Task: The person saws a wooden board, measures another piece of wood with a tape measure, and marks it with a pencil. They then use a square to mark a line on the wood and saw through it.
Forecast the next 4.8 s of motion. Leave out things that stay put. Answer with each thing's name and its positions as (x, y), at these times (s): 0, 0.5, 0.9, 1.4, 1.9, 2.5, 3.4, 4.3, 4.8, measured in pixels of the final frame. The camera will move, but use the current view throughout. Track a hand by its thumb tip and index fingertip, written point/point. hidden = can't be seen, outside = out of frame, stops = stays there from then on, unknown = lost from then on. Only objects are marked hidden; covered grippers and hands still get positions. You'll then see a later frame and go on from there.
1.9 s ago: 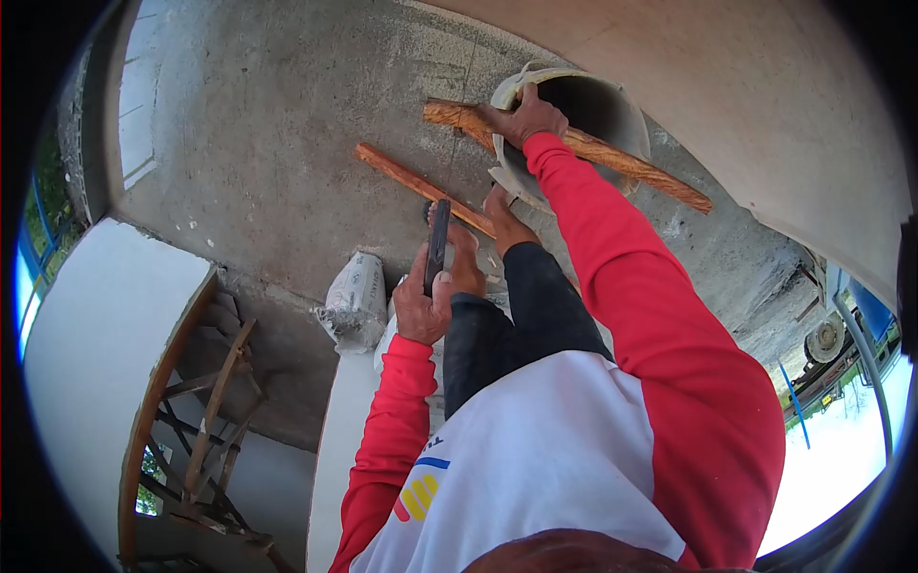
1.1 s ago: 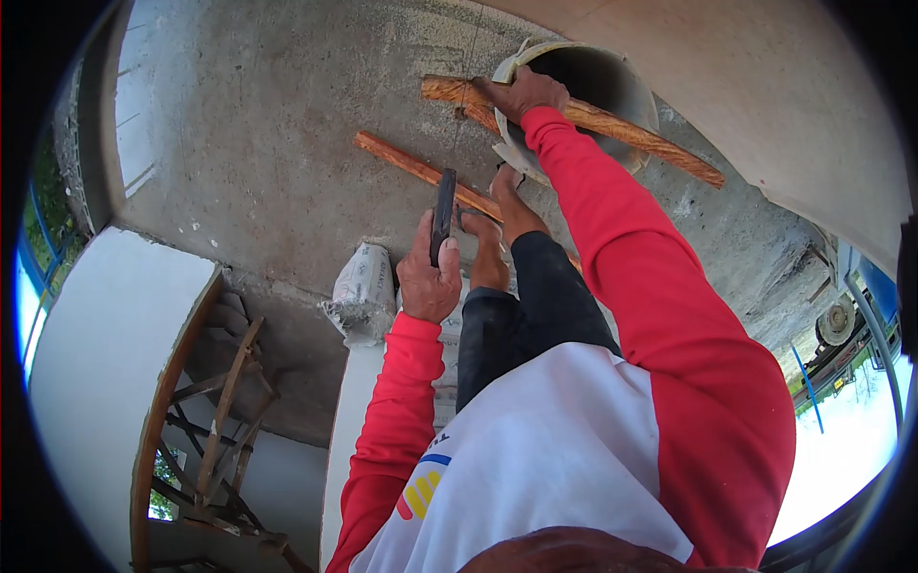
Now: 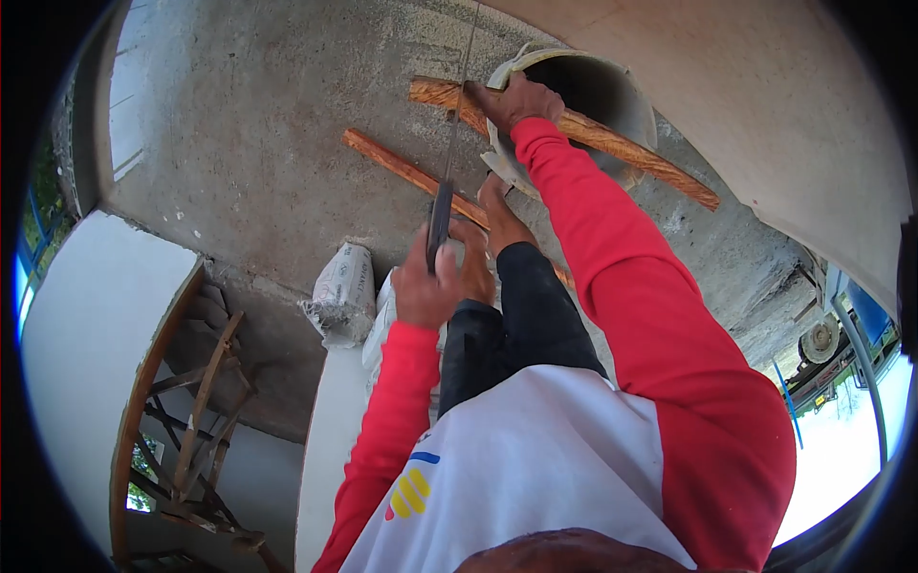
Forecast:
hand saw with dark handle: (449, 165) (455, 147) (458, 125) (459, 131) (465, 98) (464, 98) (463, 98) (455, 180) (454, 164)
left hand: (449, 246)/(427, 224) (459, 220)/(439, 201) (460, 198)/(439, 180) (466, 205)/(442, 194) (469, 160)/(446, 147) (471, 160)/(446, 146) (470, 157)/(444, 145) (463, 264)/(446, 248) (457, 260)/(432, 242)
right hand: (469, 88)/(514, 88) (518, 127)/(545, 102) (515, 129)/(541, 105) (515, 126)/(542, 103) (512, 127)/(540, 105) (518, 128)/(544, 108) (515, 123)/(541, 103) (513, 144)/(538, 118) (520, 116)/(545, 97)

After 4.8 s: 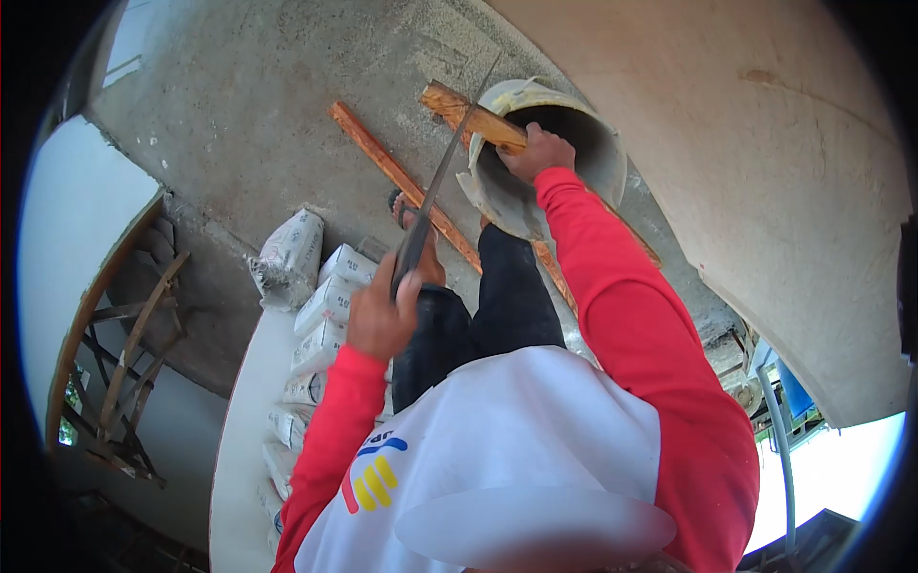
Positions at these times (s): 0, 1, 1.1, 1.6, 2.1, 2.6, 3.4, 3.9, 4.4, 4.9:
hand saw with dark handle: (432, 195) (462, 121) (411, 229) (416, 222) (426, 201) (429, 193) (460, 122) (410, 256) (408, 266) (435, 211)
short orange-brown wooden board: (552, 162) (521, 140) (522, 140) (521, 141) (524, 142) (527, 137) (530, 129) (543, 179) (553, 196) (547, 174)
left hand: (414, 281)/(394, 258) (445, 196)/(430, 180) (397, 319)/(377, 287) (400, 309)/(380, 280) (408, 289)/(388, 264) (408, 278)/(393, 252) (439, 189)/(420, 167) (396, 339)/(376, 316) (395, 350)/(378, 329) (421, 295)/(404, 274)
right hand: (502, 151)/(531, 139) (500, 148)/(529, 135) (500, 155)/(529, 142) (500, 150)/(529, 138) (502, 151)/(530, 138) (504, 145)/(534, 135) (505, 143)/(534, 133) (491, 176)/(519, 160) (490, 188)/(514, 167) (500, 169)/(526, 154)

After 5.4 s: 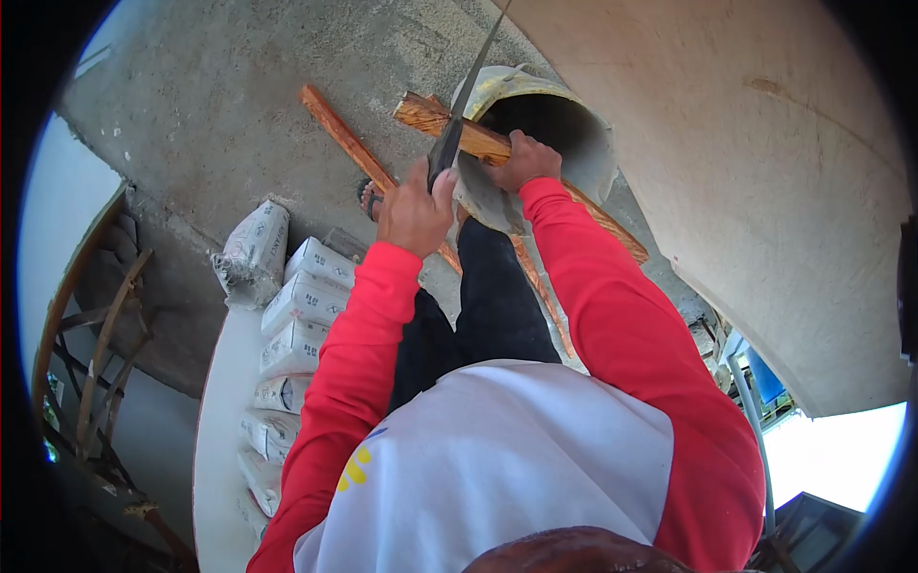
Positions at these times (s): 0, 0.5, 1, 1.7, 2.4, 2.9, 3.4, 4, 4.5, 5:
hand saw with dark handle: (458, 112) (458, 114) (459, 120) (393, 304) (422, 186) (420, 190) (421, 185) (455, 115) (441, 144) (426, 173)
left hand: (447, 178)/(427, 162) (444, 179)/(426, 167) (443, 189)/(426, 183) (390, 400)/(366, 374) (409, 263)/(392, 249) (409, 265)/(392, 242) (412, 260)/(397, 241) (444, 169)/(430, 157) (424, 210)/(412, 195) (413, 249)/(396, 228)

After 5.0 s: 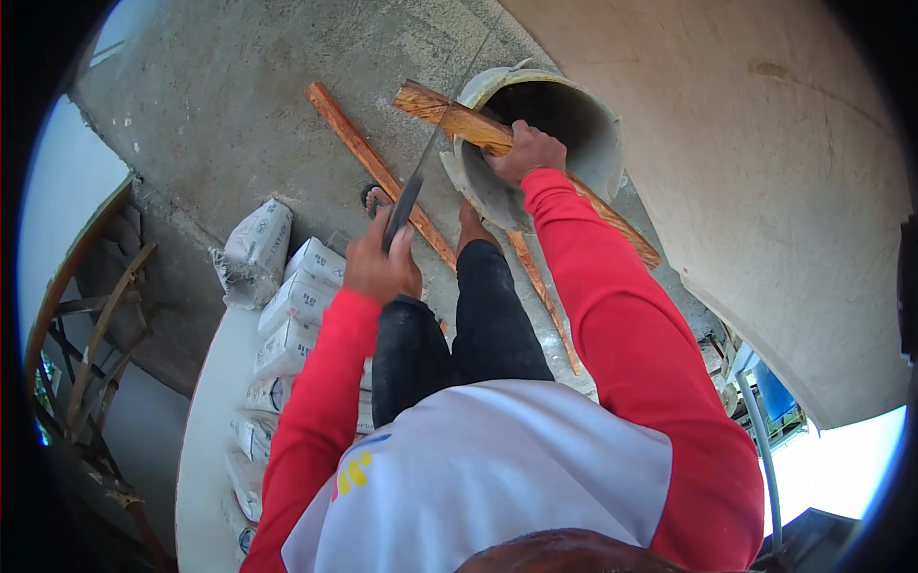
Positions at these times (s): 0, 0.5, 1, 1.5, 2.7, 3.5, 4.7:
hand saw with dark handle: (426, 155) (400, 200) (403, 200) (393, 218) (457, 104) (383, 248) (460, 91)
short orange-brown wooden board: (539, 160) (524, 131) (548, 149) (547, 148) (525, 130) (525, 129) (518, 127)
left hand: (409, 233)/(393, 212) (375, 288)/(359, 260) (376, 294)/(356, 269) (369, 310)/(353, 278) (440, 163)/(416, 145) (372, 333)/(350, 304) (439, 153)/(414, 149)
right hand: (490, 148)/(522, 134) (498, 137)/(529, 128) stops

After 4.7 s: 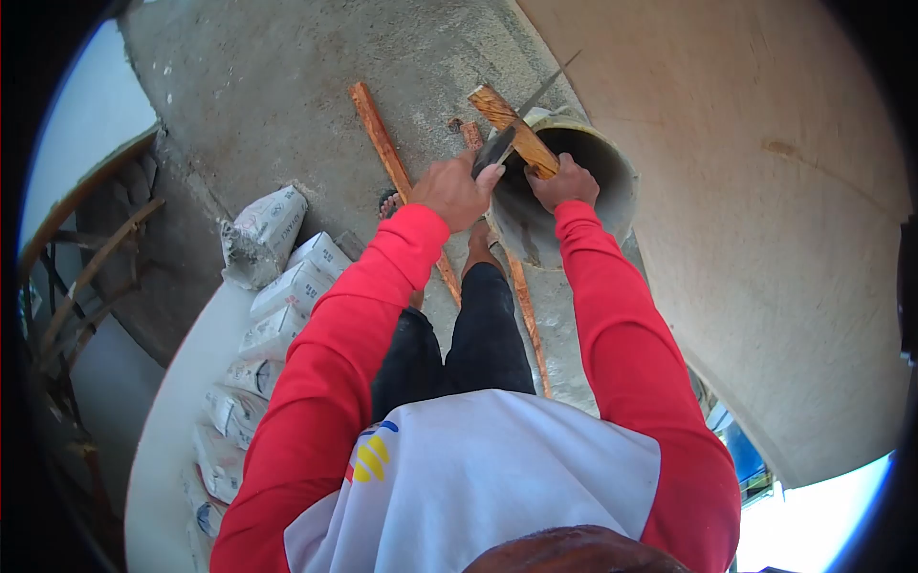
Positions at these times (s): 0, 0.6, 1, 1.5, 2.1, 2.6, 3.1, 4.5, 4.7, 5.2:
hand saw with dark handle: (514, 126) (460, 168) (482, 136) (283, 370) (177, 289) (158, 318) hidden (136, 299) (124, 278) (120, 237)
short orange-brown wooden board: (549, 168) (544, 161) (546, 163) (537, 170) (324, 211) (112, 116) (61, 314) hidden hidden hidden
left hand: (485, 177)/(461, 168) (438, 228)/(423, 216) (458, 175)/(448, 176) (288, 400)/(292, 400) (182, 311)/(196, 308) (156, 325)/(175, 328) (127, 360)/(145, 351) (127, 296)/(136, 289) (109, 267)/(115, 256) (107, 229)/(110, 206)
right hand: (530, 168)/(560, 168) (527, 168)/(556, 168) (528, 166)/(559, 166) (523, 198)/(550, 186) (339, 241)/(369, 224) (126, 131)/(129, 105) (60, 293)/(59, 284) unknown

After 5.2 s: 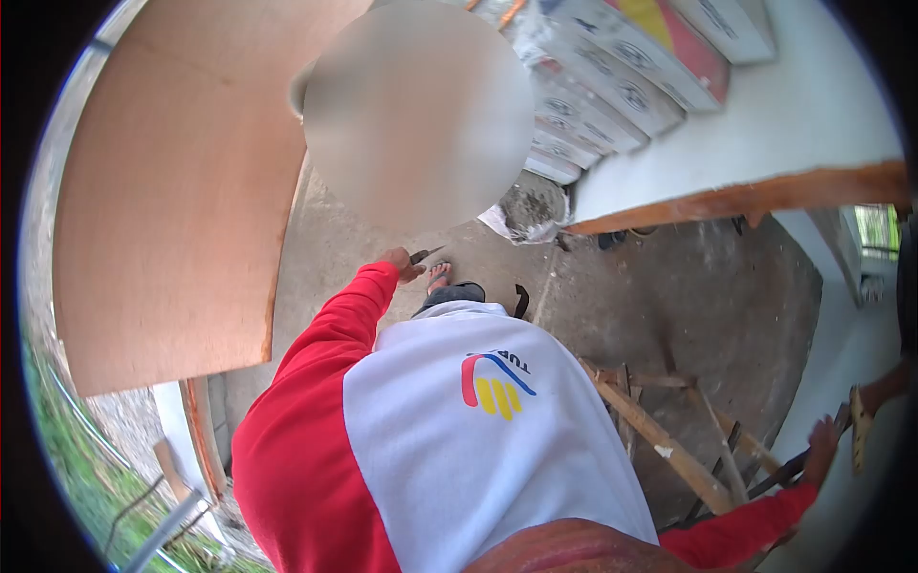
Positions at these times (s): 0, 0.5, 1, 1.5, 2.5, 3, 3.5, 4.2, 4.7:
hand saw with dark handle: (425, 254) (321, 241) (308, 171) (299, 134) (296, 174) (294, 174) (303, 168) (274, 148) (276, 29)
small wooden offcut block: (331, 149) (331, 149) (331, 149) (331, 149) (331, 149) (324, 149) (366, 91) outside outside
left hand: (421, 271)/(401, 272) (323, 260)/(314, 269) (304, 188)/(301, 201) (293, 143)/(298, 156) (285, 179)/(293, 188) (281, 179)/(289, 191) (299, 178)/(305, 184) (266, 158)/(271, 169) (249, 57)/(257, 60)
right hand: (818, 433)/(826, 417) (549, 297)/(557, 294) (479, 161)/(479, 162) (438, 120)/(442, 120) (369, 169)/(366, 162) (323, 151)/(328, 147) (394, 97)/(390, 92) (450, 92)/(451, 91) (419, 175)/(432, 177)

